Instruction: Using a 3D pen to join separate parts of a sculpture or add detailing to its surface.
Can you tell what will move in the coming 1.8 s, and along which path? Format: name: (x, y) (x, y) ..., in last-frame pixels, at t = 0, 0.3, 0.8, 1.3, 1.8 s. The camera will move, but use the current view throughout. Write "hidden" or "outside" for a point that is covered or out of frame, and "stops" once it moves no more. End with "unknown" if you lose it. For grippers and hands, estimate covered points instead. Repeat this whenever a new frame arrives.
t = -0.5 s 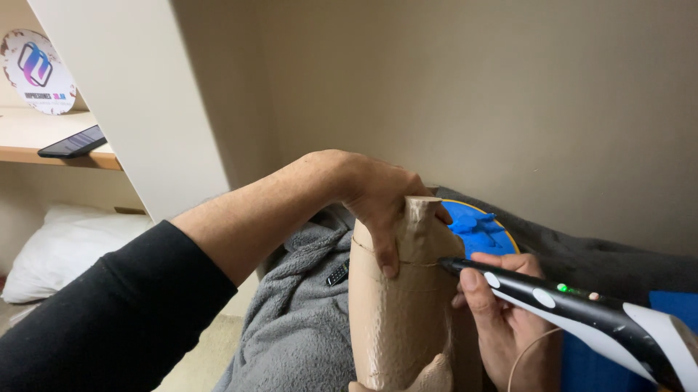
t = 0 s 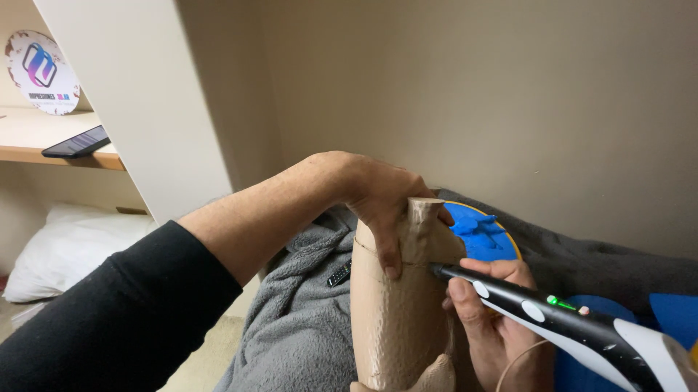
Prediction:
black and white 3D pen: (567, 321) (572, 321) (573, 330) (561, 337) (573, 330)

